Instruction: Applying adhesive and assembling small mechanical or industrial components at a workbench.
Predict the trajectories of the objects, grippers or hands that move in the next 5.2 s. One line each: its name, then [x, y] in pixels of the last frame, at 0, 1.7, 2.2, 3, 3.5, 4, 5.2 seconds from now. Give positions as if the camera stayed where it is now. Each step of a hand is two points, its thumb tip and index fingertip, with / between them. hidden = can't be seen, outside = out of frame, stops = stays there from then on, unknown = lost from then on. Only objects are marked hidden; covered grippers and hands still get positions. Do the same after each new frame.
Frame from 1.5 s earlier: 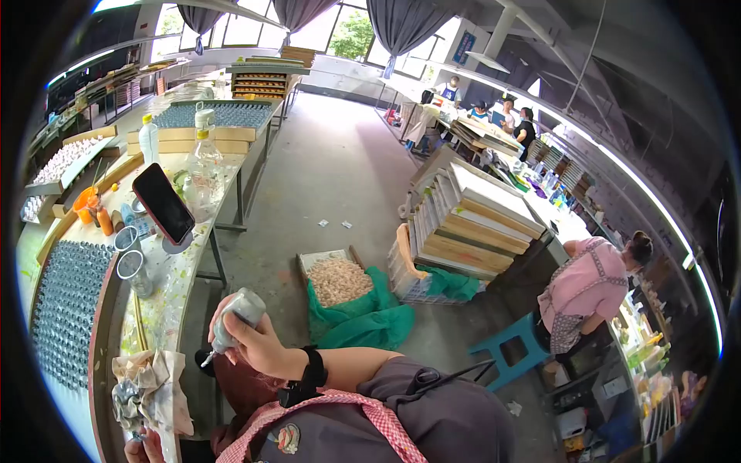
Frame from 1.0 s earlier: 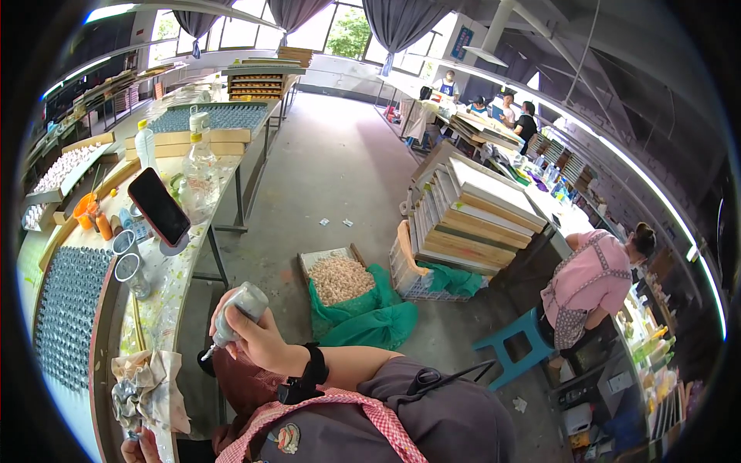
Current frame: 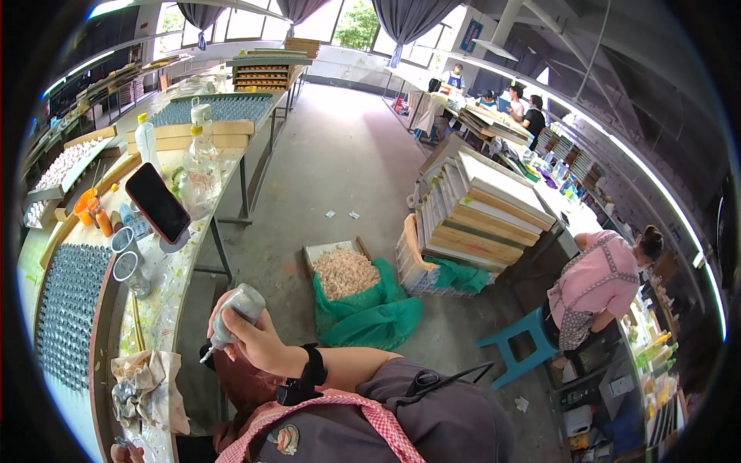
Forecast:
gray squeeze bottle with metal nozzle: [239, 313] [232, 309] [208, 314] [181, 327] [172, 333] [175, 335] [172, 341]
small blue-gray component: [122, 442] hidden hidden [78, 408] [83, 407] [82, 411] [85, 392]
right hand: [230, 309]/[222, 317] [224, 307]/[215, 312] [200, 319]/[196, 321] [177, 314]/[168, 321] [166, 320]/[160, 329] [170, 323]/[163, 331] [167, 330]/[161, 337]

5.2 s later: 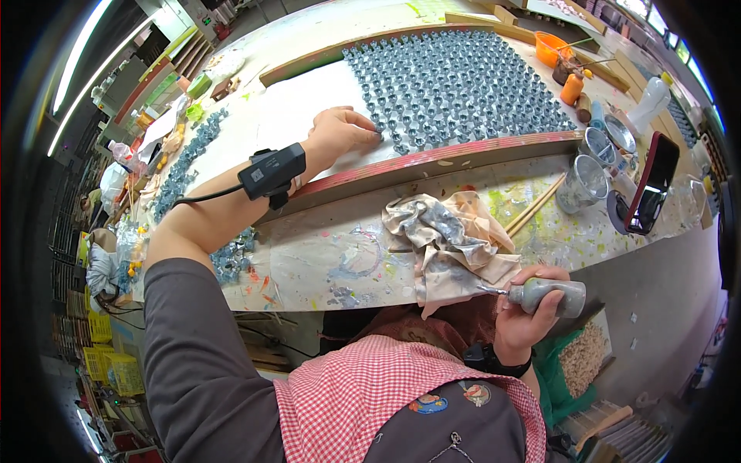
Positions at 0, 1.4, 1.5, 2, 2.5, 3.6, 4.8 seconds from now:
gray squeeze bottle with metal nozzle: [549, 297] [549, 308] [548, 307] [514, 291] [508, 289] [461, 287] [453, 286]
small blue-gray component: hidden hidden hidden hidden [257, 242] [388, 290] [387, 292]
left hand: [369, 138]/[372, 133] [361, 141]/[362, 134] [350, 132]/[352, 126] [259, 235]/[252, 226] [254, 242]/[253, 235] [372, 291]/[375, 277] [368, 292]/[373, 278]
right hand: [563, 293]/[544, 271] [564, 303]/[546, 279] [561, 304]/[542, 279] [534, 290]/[510, 258] [527, 286]/[499, 258] [477, 293]/[456, 258] [458, 292]/[450, 254]

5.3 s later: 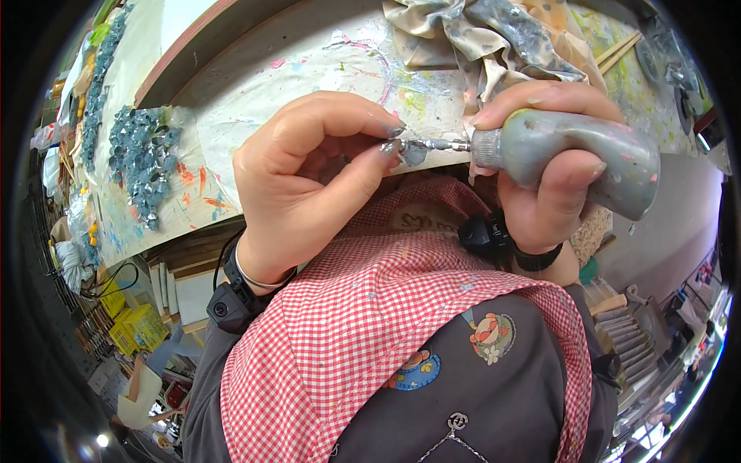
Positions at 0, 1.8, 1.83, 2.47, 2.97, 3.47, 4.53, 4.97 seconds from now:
gray squeeze bottle with metal nozzle: [567, 154] [580, 165] [580, 164] [567, 153] [579, 159] [579, 161] [592, 167] [569, 161]
small blue-gray component: [411, 153] [413, 134] [413, 134] [415, 137] [413, 137] [411, 136] [413, 144] [413, 145]
left hand: [373, 150]/[380, 126] [369, 165]/[390, 157] [369, 166]/[390, 158] [368, 167]/[394, 160] [368, 165]/[389, 157] [369, 165]/[386, 155] [363, 158]/[373, 130] [368, 158]/[375, 134]
right hand: [597, 178]/[535, 78] [619, 200]/[556, 90] [620, 201]/[556, 90] [606, 184]/[541, 77] [618, 191]/[555, 80] [617, 193]/[556, 84] [639, 200]/[579, 94] [612, 197]/[541, 85]

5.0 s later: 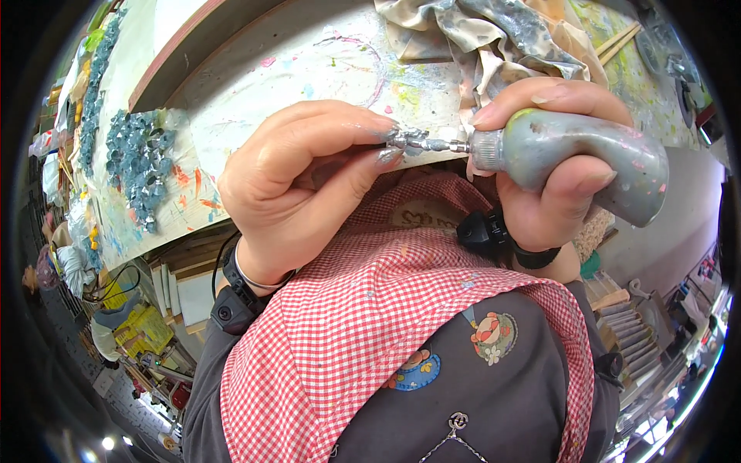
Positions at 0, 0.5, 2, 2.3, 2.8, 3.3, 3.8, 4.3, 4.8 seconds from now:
gray squeeze bottle with metal nozzle: [571, 155] [573, 156] [589, 152] [586, 155] [590, 165] [600, 169] [597, 149] [591, 148] [600, 167]
small blue-gray component: [409, 140] [408, 140] [407, 149] [407, 149] [406, 151] [406, 139] [412, 141] [417, 142] [426, 143]
left hand: [363, 155]/[369, 130] [370, 155]/[369, 126] [357, 149]/[369, 129] [370, 155]/[372, 123] [365, 152]/[368, 123] [361, 150]/[366, 123] [366, 162]/[366, 158] [371, 164]/[375, 161] [376, 165]/[390, 160]
right hand: [617, 193]/[540, 75] [612, 188]/[536, 78] [646, 186]/[573, 80] [624, 187]/[552, 72] [637, 211]/[573, 87] [645, 210]/[581, 96] [660, 200]/[579, 81] [640, 166]/[553, 79] [639, 204]/[561, 88]

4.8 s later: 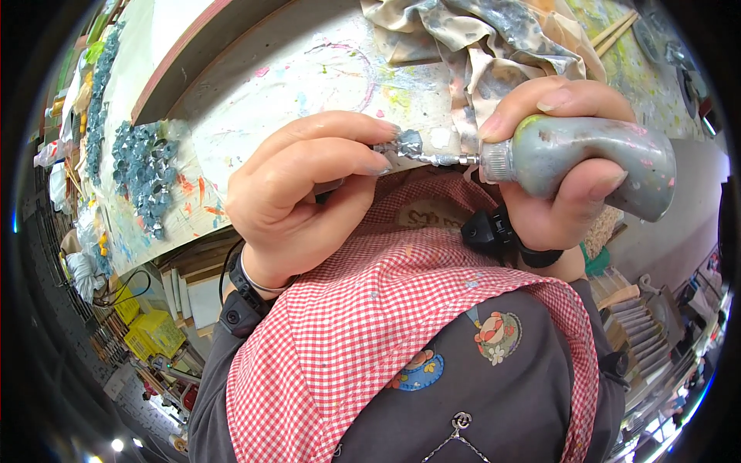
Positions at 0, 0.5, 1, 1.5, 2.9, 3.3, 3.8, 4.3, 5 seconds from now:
gray squeeze bottle with metal nozzle: [579, 157] [606, 145] [628, 266] [552, 153] [541, 154] [560, 160] [558, 170] [549, 166] [554, 170]
small blue-gray component: [406, 144] [407, 141] [377, 129] [388, 142] [387, 149] [387, 145] [395, 140] stops
left hand: [360, 167]/[370, 162] [356, 157]/[360, 136] [341, 146]/[340, 118] [354, 134]/[356, 118] [361, 134]/[361, 120] [354, 143]/[355, 126] [362, 165]/[357, 139] [358, 165]/[357, 137] [361, 165]/[368, 140]
right hand: [623, 195]/[536, 77] [653, 217]/[601, 86] [641, 345]/[684, 211] [595, 221]/[527, 72] [572, 237]/[514, 83] [602, 225]/[535, 85] [602, 252]/[539, 102] [585, 246]/[522, 92] [591, 248]/[524, 96]

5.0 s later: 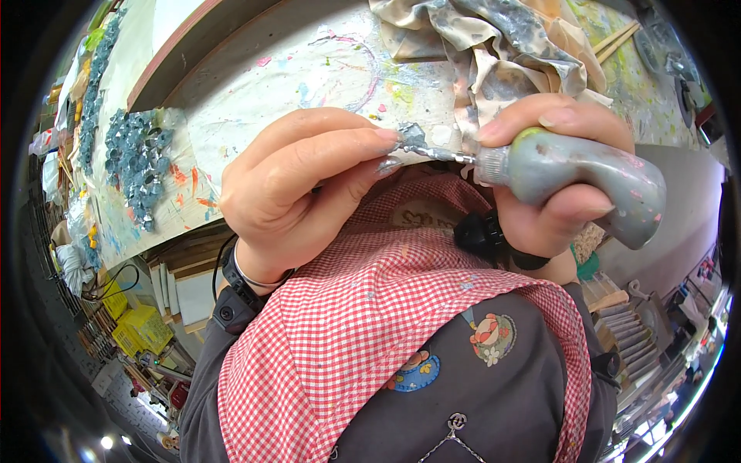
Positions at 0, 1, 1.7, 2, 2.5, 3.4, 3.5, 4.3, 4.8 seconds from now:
left hand: [370, 159]/[384, 133] [368, 159]/[379, 135] [369, 158]/[377, 132] [371, 160]/[373, 131] [368, 151]/[373, 126] [381, 131]/[380, 120] stops
right hand: [606, 248]/[545, 101] [597, 247]/[549, 94] [595, 250]/[547, 98] [609, 233]/[550, 92] [615, 227]/[555, 87] [590, 266]/[541, 103] [592, 263]/[542, 102] [595, 243]/[534, 92] [613, 209]/[540, 79]

